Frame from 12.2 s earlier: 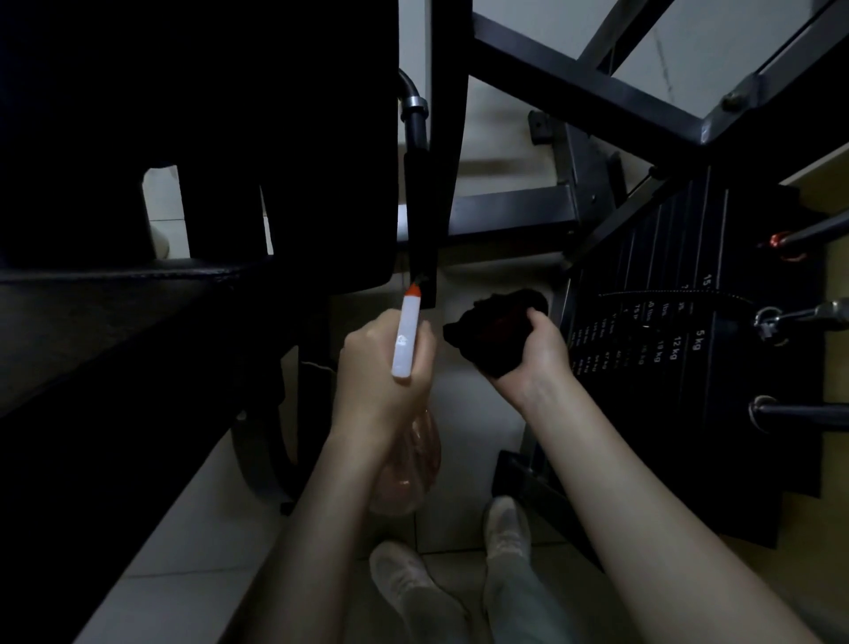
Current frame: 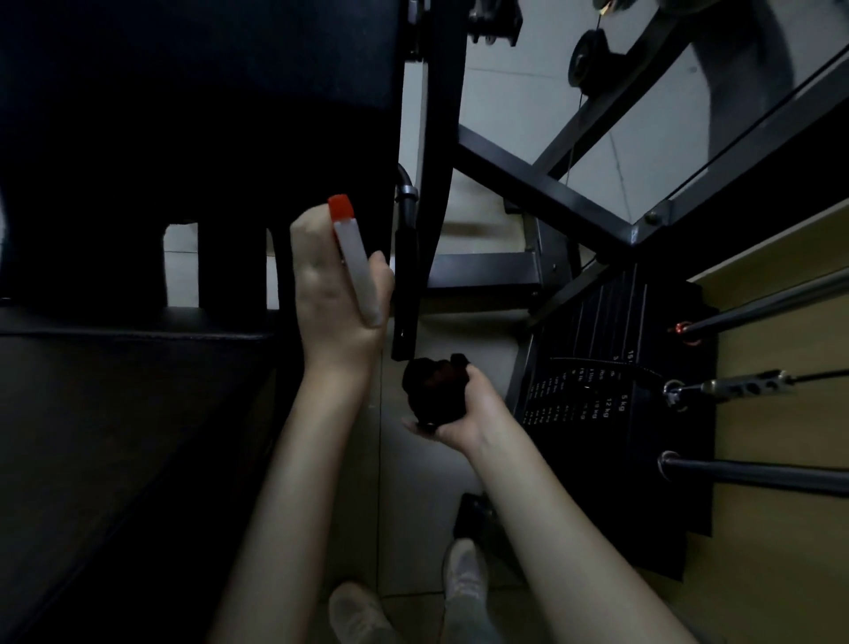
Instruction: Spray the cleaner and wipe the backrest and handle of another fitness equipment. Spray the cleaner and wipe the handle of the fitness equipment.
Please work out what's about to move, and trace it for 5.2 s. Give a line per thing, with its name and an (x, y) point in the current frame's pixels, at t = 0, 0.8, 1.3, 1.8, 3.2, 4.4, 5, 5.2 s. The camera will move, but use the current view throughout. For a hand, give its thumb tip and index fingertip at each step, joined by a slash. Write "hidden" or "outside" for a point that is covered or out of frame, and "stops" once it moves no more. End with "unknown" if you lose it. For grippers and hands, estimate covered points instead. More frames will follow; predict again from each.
pink spray bottle with white and red nozzle: (362, 289) outside outside hidden outside outside outside outside
dark cleaning cloth: (435, 390) (500, 558) outside outside outside (4, 353) (43, 268) (21, 297)
left hand: (376, 249)/(340, 213) (432, 614)/(431, 529) unknown
right hand: (456, 364)/(428, 373) (529, 500)/(472, 517) unknown

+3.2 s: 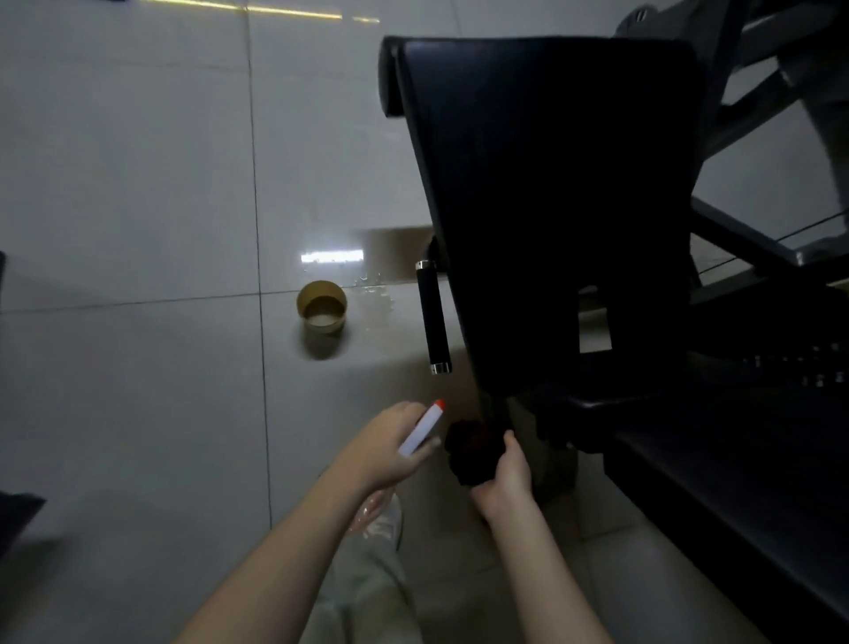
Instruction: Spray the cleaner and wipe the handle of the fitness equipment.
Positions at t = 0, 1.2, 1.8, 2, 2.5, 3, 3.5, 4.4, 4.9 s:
pink spray bottle with white and red nozzle: (395, 471) (401, 384) (385, 373) (383, 372) (375, 371) (374, 384) (386, 363) (371, 308) (360, 301)
dark cleaning cloth: (474, 451) (455, 400) (467, 334) (465, 358) (459, 335) (472, 398) (469, 314) (460, 276) (433, 238)
left hand: (440, 434)/(423, 431) (442, 331)/(427, 348) (427, 325)/(416, 334) (424, 327)/(415, 337) (418, 329)/(408, 335) (417, 341)/(406, 349) (432, 319)/(423, 325) (409, 241)/(401, 263) (397, 238)/(393, 256)
right hand: (502, 431)/(481, 439) (482, 387)/(459, 388) (459, 349)/(464, 314) (472, 369)/(465, 346) (465, 353)/(456, 311) (491, 419)/(480, 395) (453, 336)/(460, 306) (465, 282)/(457, 261) (435, 256)/(438, 247)

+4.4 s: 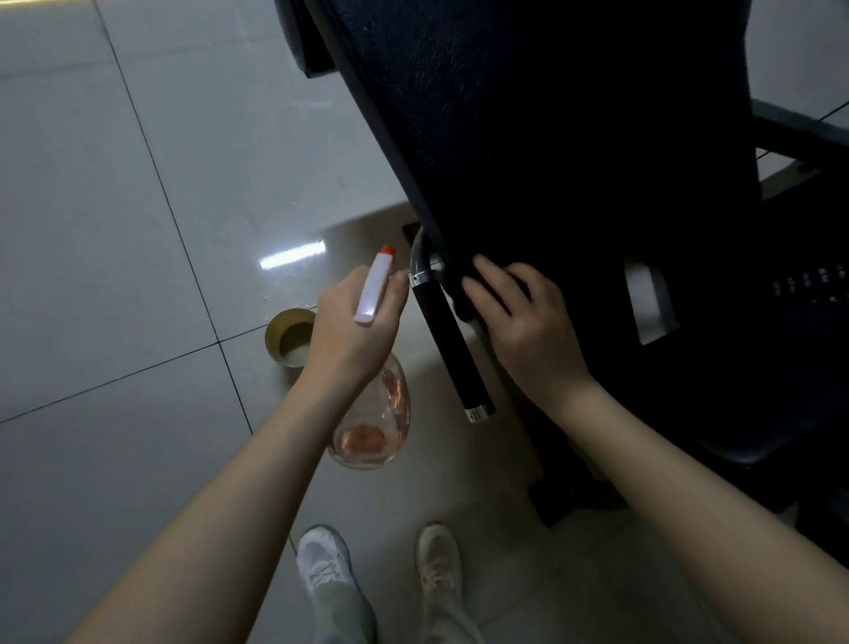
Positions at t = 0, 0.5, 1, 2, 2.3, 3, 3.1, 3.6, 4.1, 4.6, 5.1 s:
pink spray bottle with white and red nozzle: (371, 378) (351, 372) (325, 370) (297, 230) (276, 210) (238, 220) (236, 224) (240, 231) (248, 268) (242, 267) (249, 246)
dark cleaning cloth: (484, 289) (426, 237) (454, 292) (422, 197) (423, 196) (323, 33) (313, 25) (346, 68) (404, 171) (324, 32) (300, 24)
left hand: (401, 264)/(395, 295) (381, 262)/(380, 288) (361, 249)/(362, 282) (325, 107)/(327, 150) (301, 77)/(309, 119) (253, 99)/(262, 135) (255, 103)/(260, 144) (264, 115)/(264, 156) (275, 160)/(280, 181) (257, 156)/(263, 194) (264, 136)/(275, 168)
right hand: (493, 296)/(475, 269) (435, 264)/(433, 248) (480, 306)/(458, 294) (425, 240)/(405, 207) (426, 228)/(406, 206) (332, 57)/(317, 21) (317, 44)/(308, 9) (357, 133)/(335, 87) (413, 219)/(412, 207) (309, 98)/(308, 75) (330, 63)/(329, 68)

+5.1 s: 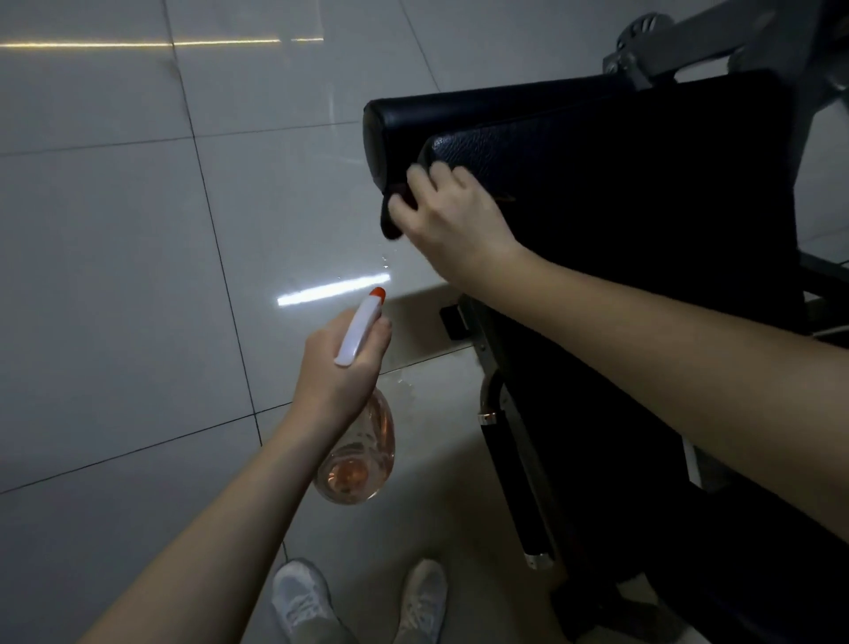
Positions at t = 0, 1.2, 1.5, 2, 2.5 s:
pink spray bottle with white and red nozzle: (357, 412) (340, 477) (314, 480) (288, 473) (290, 455)
dark cleaning cloth: (418, 206) (473, 432) (409, 436) (368, 466) (327, 423)
left hand: (383, 312)/(384, 334) (374, 388)/(367, 408) (346, 416)/(338, 416) (305, 456)/(287, 425) (310, 440)/(279, 416)
right hand: (441, 242)/(435, 238) (451, 449)/(458, 426) (379, 446)/(404, 427) (345, 439)/(363, 441) (342, 417)/(352, 411)

